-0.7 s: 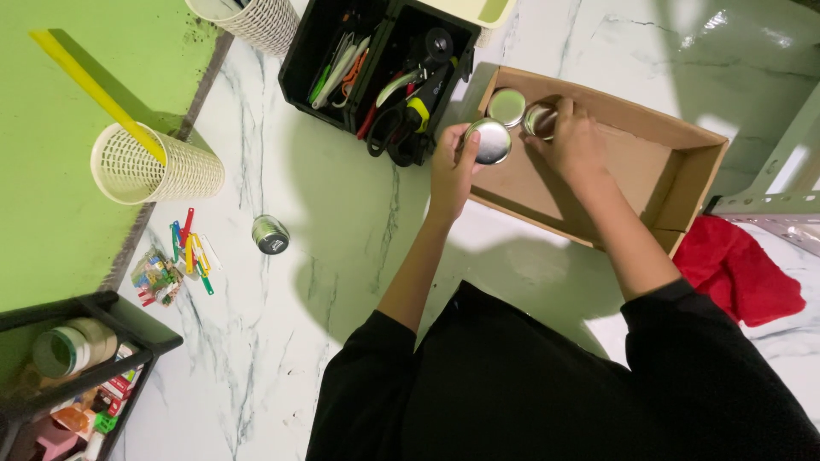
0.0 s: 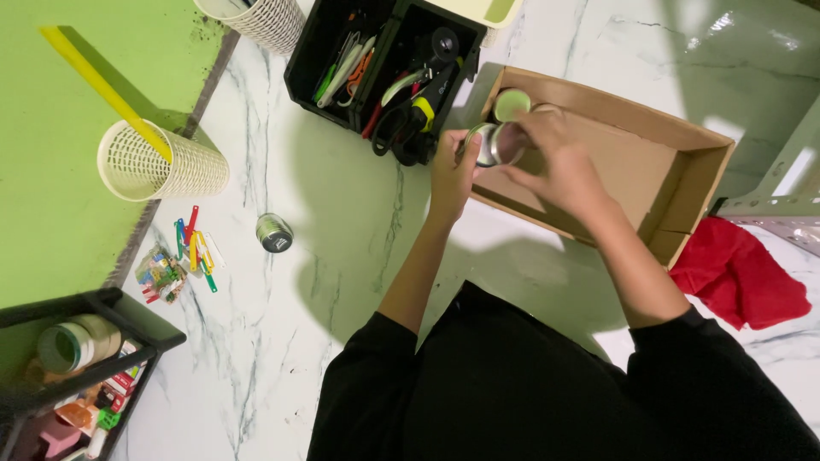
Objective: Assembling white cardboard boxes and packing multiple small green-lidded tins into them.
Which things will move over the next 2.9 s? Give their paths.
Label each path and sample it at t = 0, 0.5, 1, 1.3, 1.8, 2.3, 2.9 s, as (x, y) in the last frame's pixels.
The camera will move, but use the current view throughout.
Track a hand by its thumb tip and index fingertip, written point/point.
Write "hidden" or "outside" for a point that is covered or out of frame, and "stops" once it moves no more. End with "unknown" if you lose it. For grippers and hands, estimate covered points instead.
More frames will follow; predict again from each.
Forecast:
round metal tin lid: (509, 142) (494, 145) (495, 145) (494, 144) (493, 144) (488, 150) hidden
small round silver tin: (547, 118) (547, 118) (547, 118) (547, 118) (547, 118) (547, 118) (501, 138)
left hand: (475, 138)/(475, 136) (482, 143)/(483, 137) (488, 142)/(485, 126) (490, 139)/(484, 120) (485, 158)/(481, 131) (500, 189)/(489, 186) (506, 191)/(493, 184)
right hand: (504, 170)/(516, 115) (484, 168)/(483, 127) (490, 164)/(485, 125) (493, 161)/(484, 121) (498, 168)/(489, 133) (498, 170)/(485, 138) (508, 158)/(498, 114)

